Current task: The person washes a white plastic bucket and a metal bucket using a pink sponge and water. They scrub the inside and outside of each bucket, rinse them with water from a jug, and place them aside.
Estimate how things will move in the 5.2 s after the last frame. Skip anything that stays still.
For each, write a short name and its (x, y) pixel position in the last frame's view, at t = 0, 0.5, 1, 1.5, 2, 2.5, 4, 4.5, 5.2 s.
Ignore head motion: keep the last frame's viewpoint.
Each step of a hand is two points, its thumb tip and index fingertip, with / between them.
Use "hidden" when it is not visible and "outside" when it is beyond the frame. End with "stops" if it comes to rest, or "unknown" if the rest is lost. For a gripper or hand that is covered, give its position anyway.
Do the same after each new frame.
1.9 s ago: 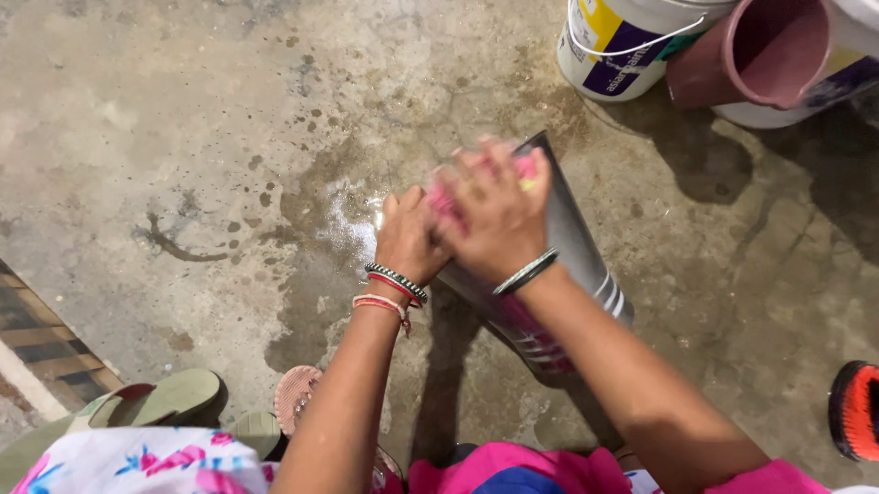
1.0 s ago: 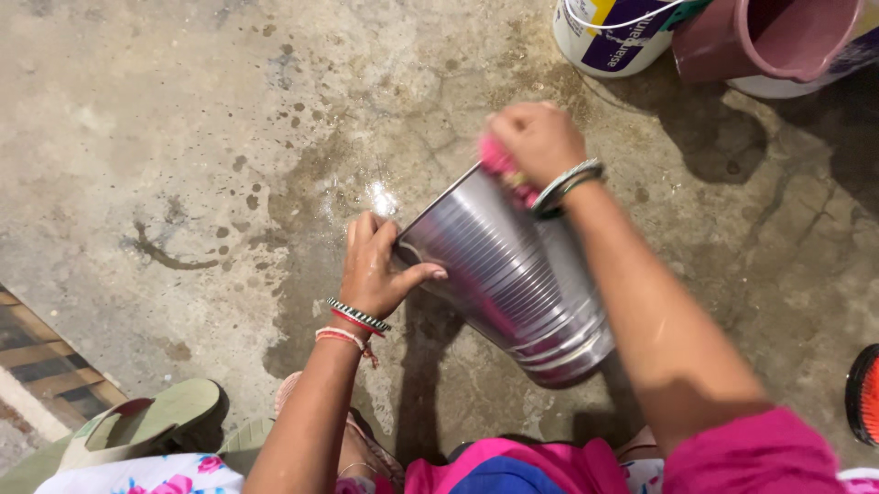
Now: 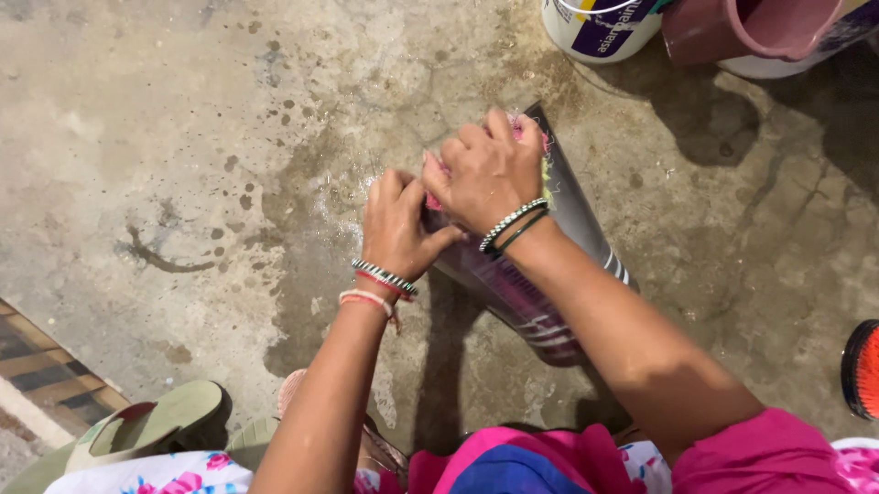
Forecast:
ribbed steel bucket: (530, 240) (528, 237) (506, 262) (497, 264) (521, 253) (501, 257) (489, 229) (487, 242) (484, 245)
pink and yellow sponge: (492, 167) (504, 159) (477, 180) (492, 173) (479, 180) (468, 178) (510, 204) (483, 138) (480, 164)
left hand: (466, 231)/(425, 197) (451, 231)/(414, 201) (432, 278)/(392, 238) (412, 306)/(372, 260) (494, 232)/(443, 183) (465, 249)/(407, 230) (441, 122)/(428, 157) (420, 151)/(414, 175) (423, 152)/(413, 179)
right hand: (431, 152)/(457, 159) (428, 157)/(453, 160) (458, 140)/(476, 154) (469, 132)/(475, 153) (466, 133)/(482, 147) (446, 146)/(447, 147) (463, 208)/(466, 170) (472, 128)/(475, 119) (453, 144)/(456, 135)

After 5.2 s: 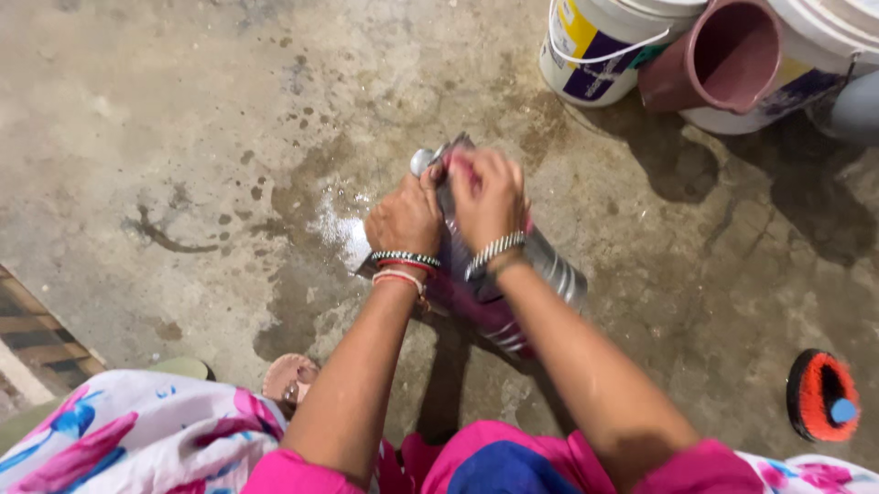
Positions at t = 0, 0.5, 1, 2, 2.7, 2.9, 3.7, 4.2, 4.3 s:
pink and yellow sponge: (475, 184) (475, 204) (511, 220) (467, 191) (468, 193) (466, 190) (488, 174) (550, 245) (517, 213)
left hand: (428, 170)/(415, 194) (429, 169)/(418, 194) (441, 172)/(419, 195) (426, 182)/(415, 200) (428, 178)/(418, 196) (426, 177)/(417, 194) (447, 167)/(429, 191) (446, 163)/(433, 184) (448, 163)/(433, 185)
right hand: (455, 165)/(457, 158) (453, 173)/(455, 167) (495, 191)/(497, 184) (455, 158)/(462, 158) (452, 163)/(458, 163) (456, 166)/(459, 163) (481, 165)/(484, 142) (533, 224)/(535, 206) (507, 204)/(512, 181)

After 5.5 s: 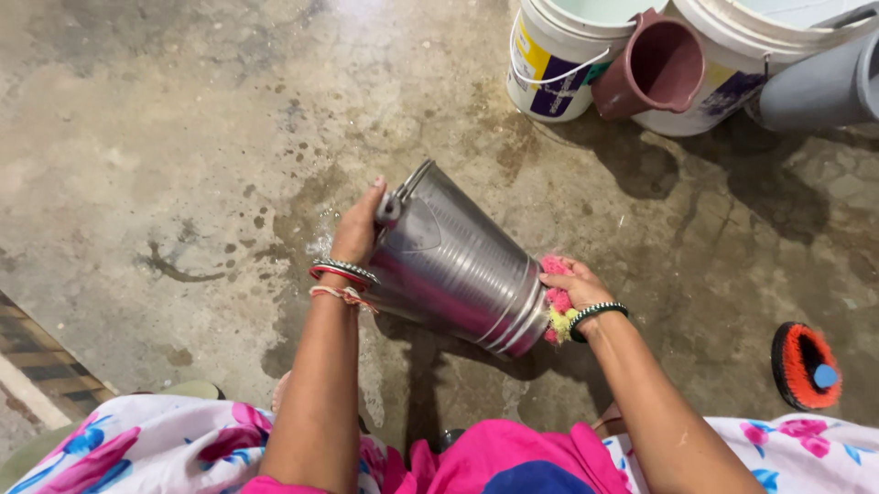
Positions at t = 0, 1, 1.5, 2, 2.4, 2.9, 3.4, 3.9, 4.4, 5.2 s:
ribbed steel bucket: (448, 263) (460, 245) (484, 237) (496, 238) (494, 244) (498, 248) (498, 253) (495, 256) (497, 253) (497, 242)
pink and yellow sponge: (556, 295) (541, 228) (490, 193) (448, 197) (453, 174) (463, 185) (465, 202) (455, 219) (457, 219) (564, 244)
left hand: (378, 189)/(393, 201) (413, 213)/(395, 223) (431, 209)/(416, 215) (431, 210)/(418, 224) (449, 248)/(409, 244) (456, 281)/(409, 264) (453, 278)/(413, 260) (449, 261)/(418, 247) (449, 265)/(416, 244) (461, 230)/(417, 224)
right hand: (545, 275)/(552, 258) (518, 206)/(517, 200) (482, 181)/(493, 173) (441, 189)/(438, 163) (444, 156)/(441, 144) (427, 179)/(429, 176) (421, 206)/(422, 192) (414, 225)/(410, 203) (417, 223)/(412, 194) (542, 255)/(573, 214)

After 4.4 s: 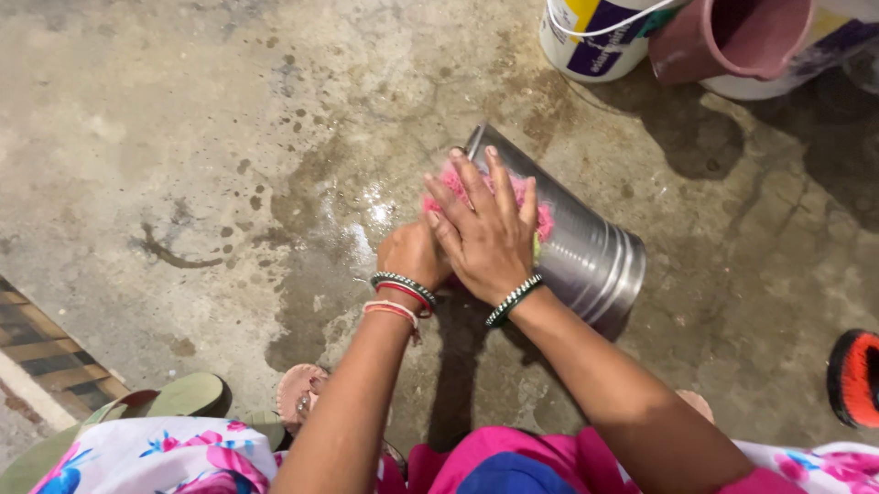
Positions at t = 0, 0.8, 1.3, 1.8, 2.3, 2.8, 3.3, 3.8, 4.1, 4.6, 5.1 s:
ribbed steel bucket: (533, 239) (535, 228) (572, 233) (582, 237) (591, 243) (593, 277) (585, 263) (599, 256) (586, 230) (607, 250) (594, 255)
pink and yellow sponge: (489, 203) (613, 229) (830, 143) (552, 270) (530, 195) (642, 173) (528, 330) (524, 295) (522, 269) (543, 193) (621, 274)
left hand: (476, 252)/(439, 225) (493, 216)/(440, 205) (579, 199)/(547, 174) (515, 202)/(493, 150) (533, 157)/(539, 127) (521, 195)/(577, 135) (522, 191)/(576, 132) (578, 182)/(611, 126) (567, 130)/(526, 94) (538, 176)/(514, 117) (499, 203)/(543, 139)
right hand: (440, 209)/(434, 172) (586, 241)/(628, 193) (799, 122)/outside (521, 194)/(508, 218) (558, 141)/(522, 154) (595, 237)/(593, 221) (505, 284)/(495, 254) (510, 299)/(502, 274) (509, 296)/(509, 247) (552, 181)/(520, 163) (578, 309)/(568, 286)

